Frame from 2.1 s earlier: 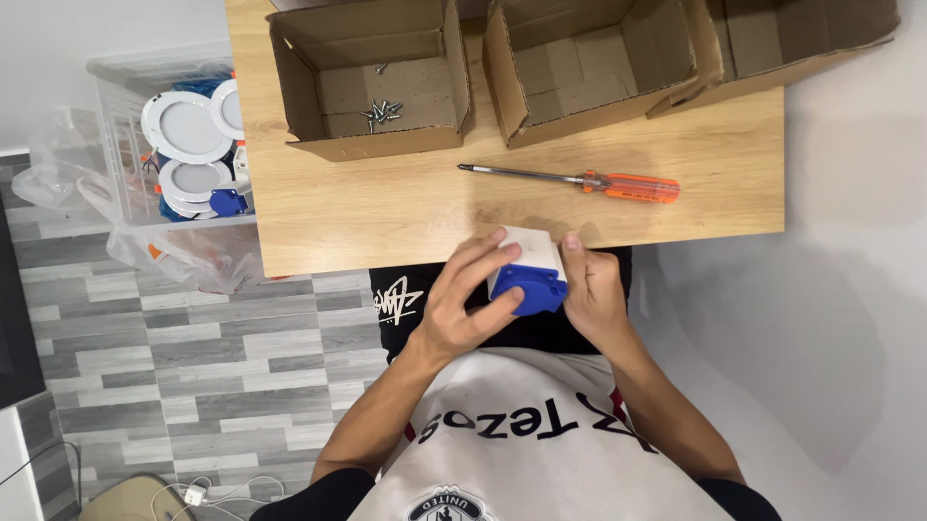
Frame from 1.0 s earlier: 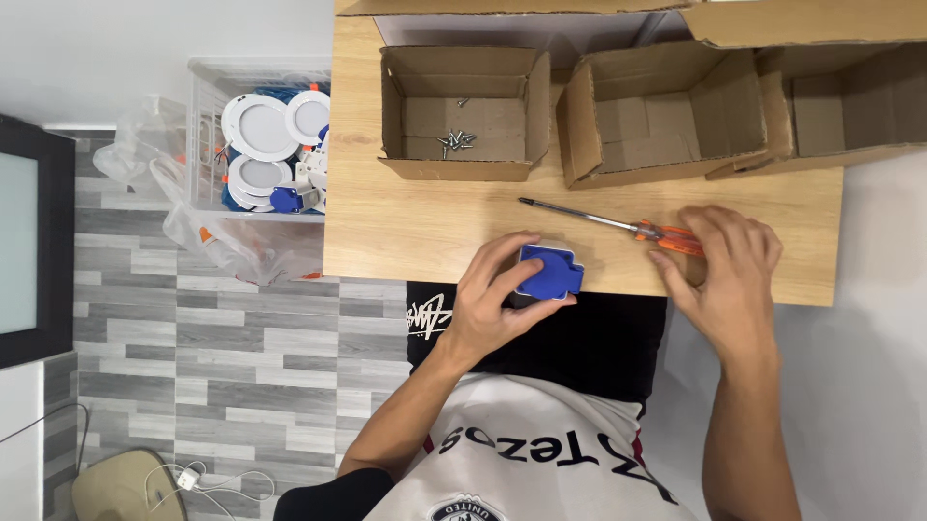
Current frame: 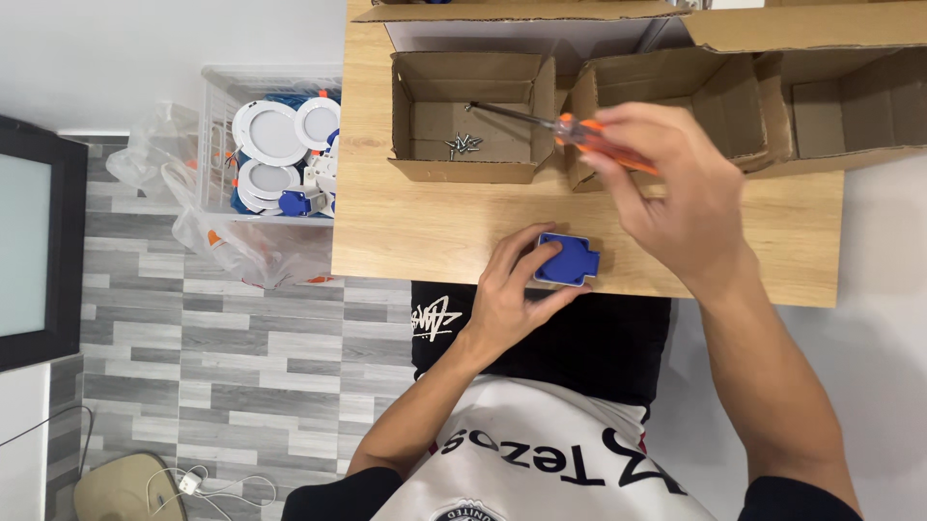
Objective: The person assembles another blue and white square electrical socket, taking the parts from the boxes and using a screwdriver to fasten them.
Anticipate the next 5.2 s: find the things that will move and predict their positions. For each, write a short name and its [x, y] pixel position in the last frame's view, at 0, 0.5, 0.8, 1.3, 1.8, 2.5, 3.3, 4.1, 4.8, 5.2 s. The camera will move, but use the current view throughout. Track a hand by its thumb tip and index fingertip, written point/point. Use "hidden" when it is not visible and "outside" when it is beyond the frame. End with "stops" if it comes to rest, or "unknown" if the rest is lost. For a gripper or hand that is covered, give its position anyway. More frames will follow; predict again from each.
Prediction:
orange-handled screwdriver: [568, 130] [552, 125] [651, 147] [701, 232] [711, 254] [724, 263] [697, 231] [668, 218] [649, 221] [655, 221]
small silver screw: [468, 107] [469, 110] [485, 113] [509, 202] [515, 222] [536, 240] [594, 246] [585, 247] stops
left hand: [587, 290]/[557, 246] [585, 292]/[553, 242] [541, 270]/[517, 230] [521, 219]/[516, 190] [516, 228]/[519, 216] [534, 240]/[546, 234] [607, 300]/[594, 242] [604, 295]/[589, 243] stops
right hand: [591, 151]/[609, 133] [574, 138]/[588, 123] [703, 163]/[747, 148] [782, 247]/[812, 230] [784, 281]/[829, 264] [803, 283]/[820, 280] [748, 232]/[831, 149] [622, 186]/[690, 148] [640, 214]/[677, 141] [587, 219]/[670, 139]

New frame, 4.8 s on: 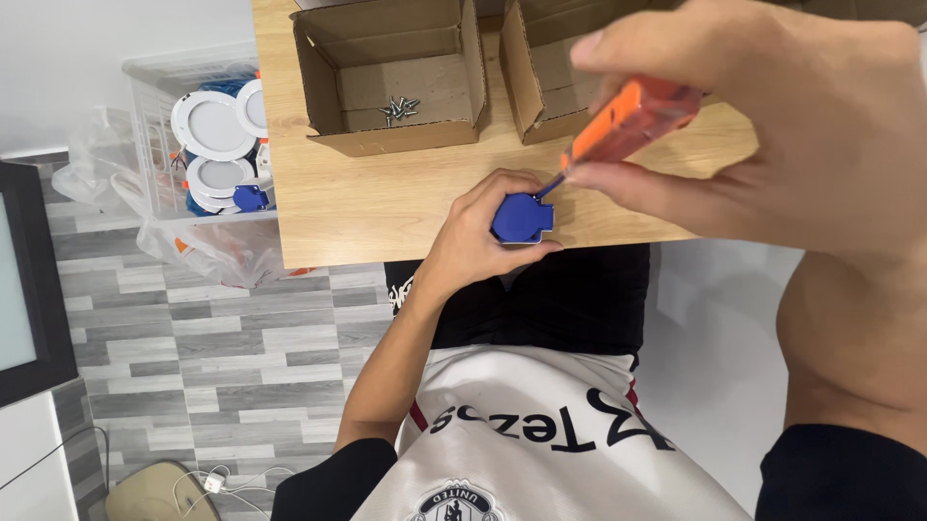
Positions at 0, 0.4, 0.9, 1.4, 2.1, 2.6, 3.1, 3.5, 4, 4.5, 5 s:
orange-handled screwdriver: [577, 159] [587, 158] [577, 168] [573, 172] [582, 168] [584, 185] [583, 169] [580, 176] [587, 182] [586, 171] [664, 230]
right hand: [566, 153]/[590, 59] [511, 167]/[588, 59] [576, 172]/[588, 79] [534, 173]/[568, 101] [512, 183]/[592, 86] [612, 196]/[590, 121] [592, 191]/[568, 91] [578, 186]/[574, 96] [617, 195]/[567, 144] [518, 186]/[581, 104] [673, 194]/[559, 216]

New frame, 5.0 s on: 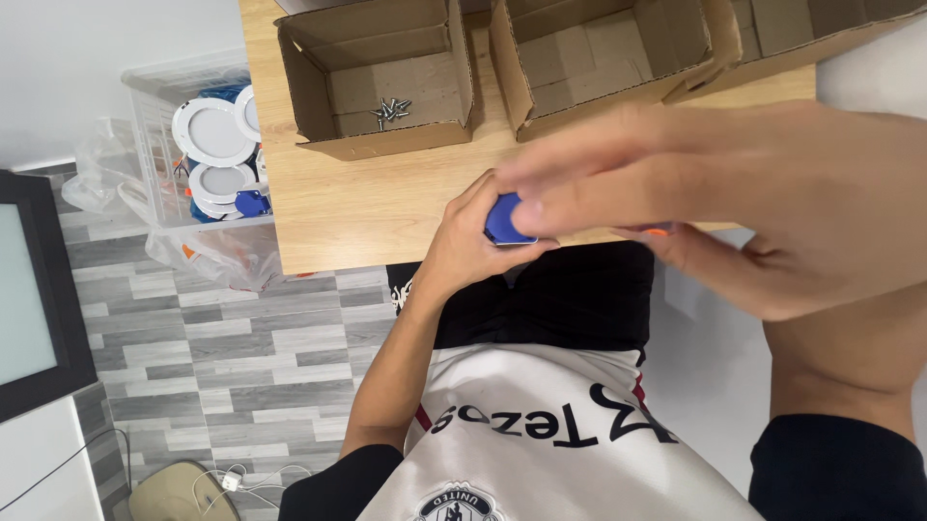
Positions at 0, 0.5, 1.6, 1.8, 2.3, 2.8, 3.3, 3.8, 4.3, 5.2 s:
orange-handled screwdriver: [645, 230] [560, 192] [602, 116] [513, 76] [470, 65] [525, 73] [682, 187] [673, 297] [660, 319] [680, 251]
small silver screw: hidden hidden hidden hidden [369, 75] [368, 85] [435, 184] [457, 274] [466, 278] [530, 262]
left hand: [556, 246]/[529, 194] [550, 239]/[531, 194] [558, 240]/[515, 190] [557, 234]/[515, 190] [557, 230]/[515, 187] [540, 249]/[500, 181] [435, 218]/[415, 189] [466, 268]/[463, 258] [469, 266]/[467, 260] [512, 250]/[526, 217]
right hand: [655, 191]/[533, 219] [520, 207]/[545, 144] [673, 113]/[647, 109] [578, 101]/[618, 59] [500, 76]/[529, 70] [587, 88]/[665, 34] [794, 215]/[798, 172] [771, 332]/[874, 319] [748, 352]/[815, 366] [780, 276]/[758, 216]

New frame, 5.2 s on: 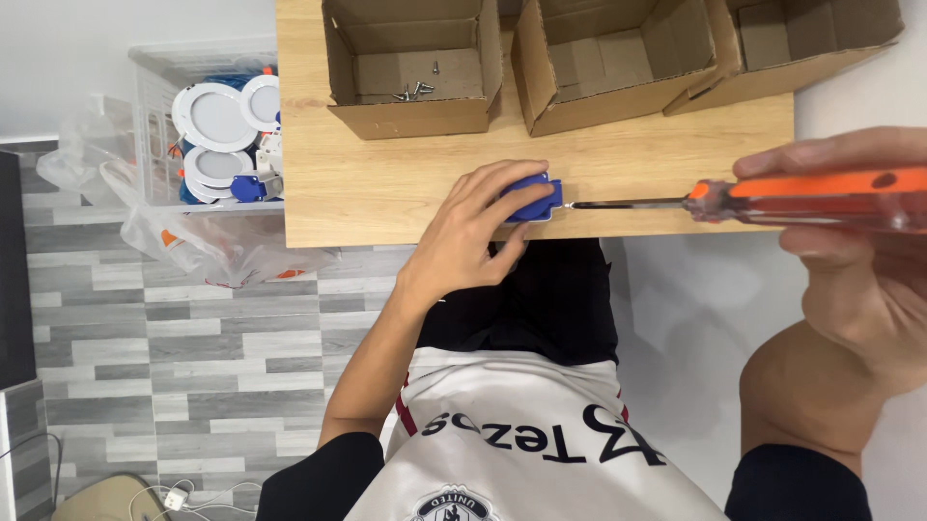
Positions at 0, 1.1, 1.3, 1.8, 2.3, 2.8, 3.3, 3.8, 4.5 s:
orange-handled screwdriver: [707, 201] [621, 150] [626, 158] [624, 147] [627, 140] [628, 152] [620, 148] [621, 147] [634, 158]
small silver screw: [568, 205] [562, 194] [560, 196] [569, 191] [567, 192] [574, 185] [568, 188] [572, 185] [566, 190]
left hand: [530, 223]/[549, 188] [556, 251]/[570, 184] [557, 254]/[568, 191] [565, 247]/[565, 189] [570, 241]/[567, 185] stops
right hand: [803, 214]/[779, 169] [611, 140]/[698, 38] [603, 120]/[675, 47] [654, 144]/[640, 47] [586, 114]/[650, 51] [651, 146]/[636, 77] [576, 130]/[633, 68] [655, 145]/[625, 77] [577, 119]/[650, 80]

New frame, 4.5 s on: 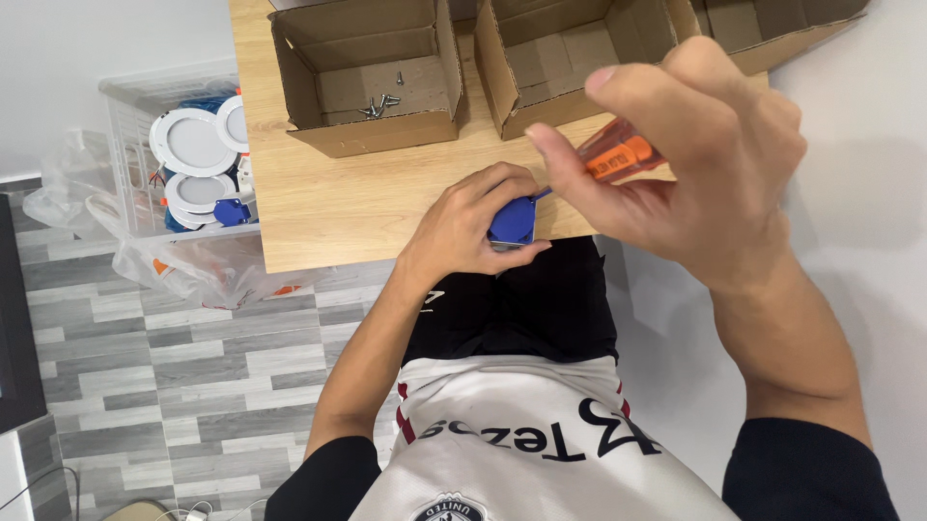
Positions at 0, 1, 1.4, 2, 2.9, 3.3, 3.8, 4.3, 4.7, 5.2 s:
blue and white square socket: [511, 221] [513, 221] [513, 221] [514, 221] [513, 224] [515, 223] [516, 220] [513, 214] [505, 194] [503, 191]
orange-handled screwdriver: [592, 165] [583, 169] [573, 168] [576, 161] [577, 167] [581, 175] [578, 187] [775, 201] [490, 75] [476, 69]
left hand: [550, 243]/[543, 188] [549, 243]/[538, 191] [552, 243]/[542, 188] [553, 243]/[542, 190] [551, 243]/[535, 198] [553, 243]/[543, 192] [553, 239]/[536, 191] [544, 226]/[532, 176] [546, 208]/[502, 153] [548, 223]/[496, 153]
right hand: [532, 129]/[599, 85] [522, 154]/[598, 103] [592, 184]/[599, 107] [584, 165]/[570, 86] [520, 158]/[566, 96] [570, 201]/[589, 153] [574, 189]/[598, 156] [772, 141]/[764, 136] [531, 86]/[576, 117] [506, 87]/[542, 63]

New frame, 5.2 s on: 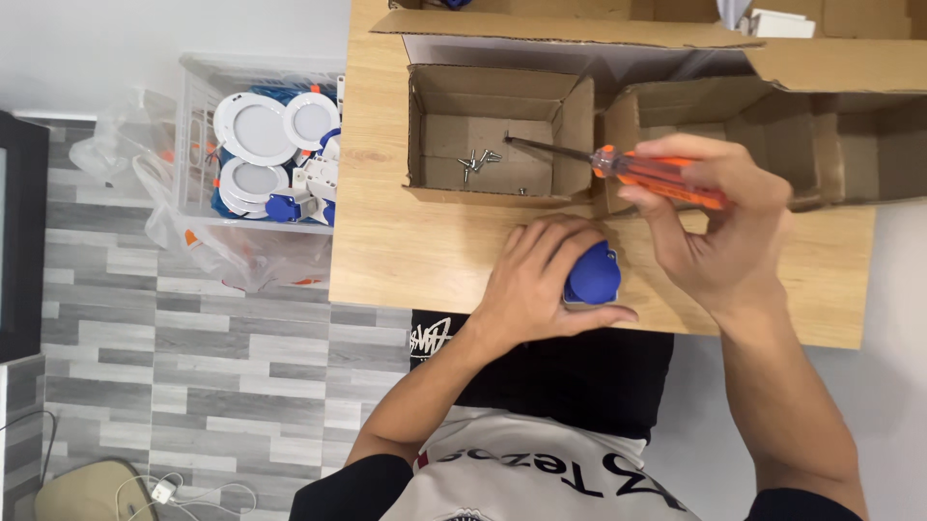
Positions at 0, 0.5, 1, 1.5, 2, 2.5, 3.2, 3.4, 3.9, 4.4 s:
blue and white square socket: [592, 275] [588, 285] [588, 285] [588, 285] [588, 285] [598, 299] [590, 298] stops
orange-handled screwdriver: [607, 162] [743, 271] [766, 425] [753, 432] [746, 407] [828, 469] [807, 366] [786, 349] [752, 311] [764, 354]
small silver screw: [507, 137] [525, 176] [538, 279] [541, 296] [543, 301] [605, 365] [642, 320] [638, 316] [632, 298] [639, 313]
left hand: [635, 320]/[596, 238] [544, 291]/[533, 243] [549, 323]/[548, 292] [549, 335]/[553, 323] [541, 324]/[554, 322] [595, 358]/[609, 330] [616, 329]/[620, 285] [619, 331]/[619, 282] [616, 352]/[630, 286] [617, 350]/[627, 283]
right hand: [632, 184]/[683, 178] [801, 291]/outside [827, 467]/outside [812, 480]/[916, 504] [800, 446]/[889, 476] [906, 496]/outside [865, 344]/outside [824, 328]/outside [713, 280]/[877, 236] [805, 353]/[844, 262]

